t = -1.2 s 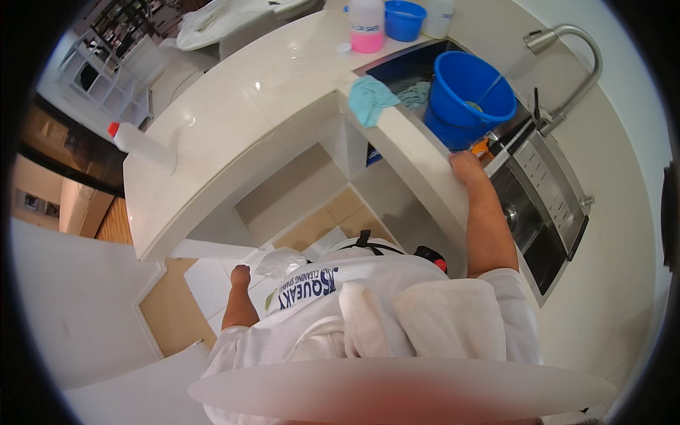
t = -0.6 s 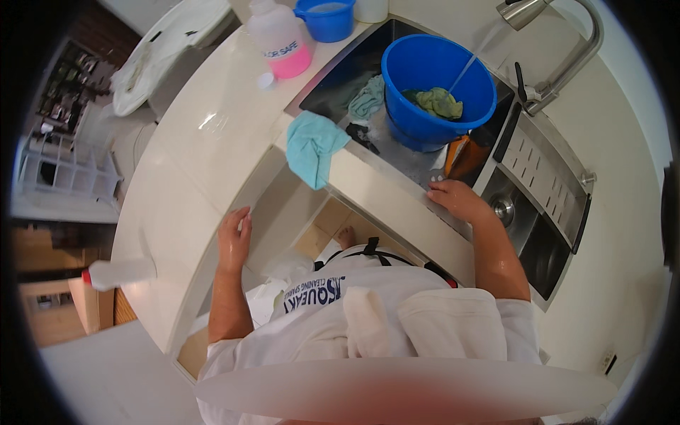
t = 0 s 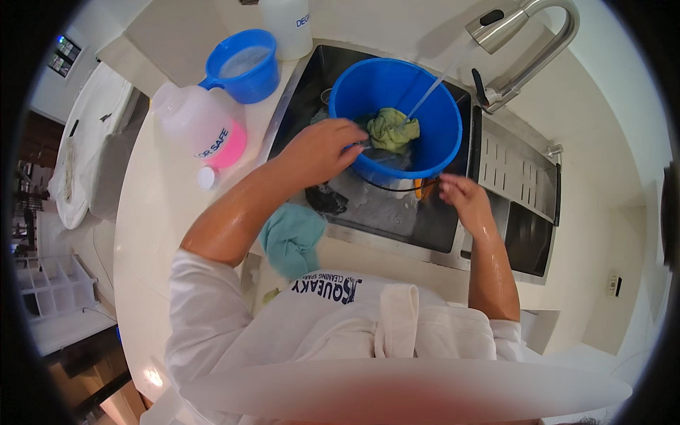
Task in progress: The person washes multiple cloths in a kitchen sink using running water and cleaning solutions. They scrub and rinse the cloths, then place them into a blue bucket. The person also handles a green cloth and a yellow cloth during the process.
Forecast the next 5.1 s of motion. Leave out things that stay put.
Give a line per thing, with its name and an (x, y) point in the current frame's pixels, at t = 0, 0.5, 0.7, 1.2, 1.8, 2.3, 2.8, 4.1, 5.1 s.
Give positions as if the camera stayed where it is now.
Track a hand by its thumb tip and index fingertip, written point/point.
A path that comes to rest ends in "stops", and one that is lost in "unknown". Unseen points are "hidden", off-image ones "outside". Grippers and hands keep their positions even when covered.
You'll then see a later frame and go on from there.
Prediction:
yellow-green cloth: (392, 129) (400, 139) (396, 142) (392, 122) (394, 120) (376, 125) hidden hidden hidden
left hand: (358, 150)/(362, 138) (399, 127)/(398, 124) (402, 133)/(404, 128) (417, 97)/(419, 101) (394, 98)/(392, 95) (317, 178)/(316, 165) (292, 382)/(292, 380) outside outside
right hand: (443, 187)/(439, 179) (409, 91)/(404, 94) (400, 94)/(397, 97) (410, 97)/(414, 87) (413, 98)/(415, 92) (400, 121)/(405, 122) (394, 96)/(405, 94) (284, 307)/(286, 301) (254, 365)/(256, 360)

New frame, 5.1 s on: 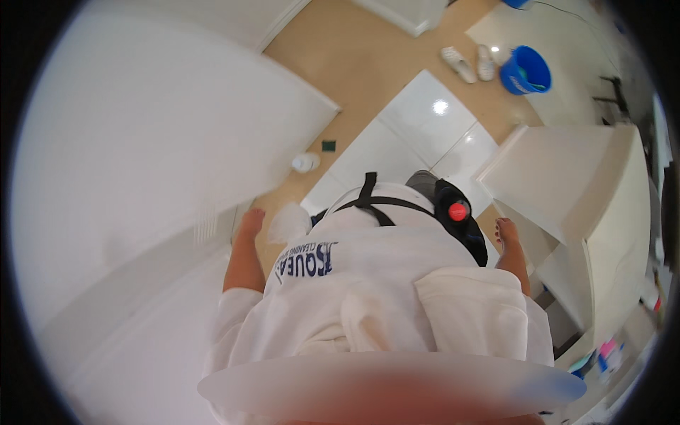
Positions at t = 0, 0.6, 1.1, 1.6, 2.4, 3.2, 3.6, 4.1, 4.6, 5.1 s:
left hand: (261, 216)/(262, 215) (291, 148)/(291, 148) (344, 70)/(336, 77) outside outside unknown
right hand: (497, 220)/(496, 222) (515, 173)/(514, 175) (539, 144)/(537, 147) (550, 150)/(548, 153) (605, 75)/(604, 78) (578, 104)/(577, 111) (592, 67)/(590, 73) (583, 76)/(581, 79) (601, 93)/(599, 94) (611, 100)/(609, 103)

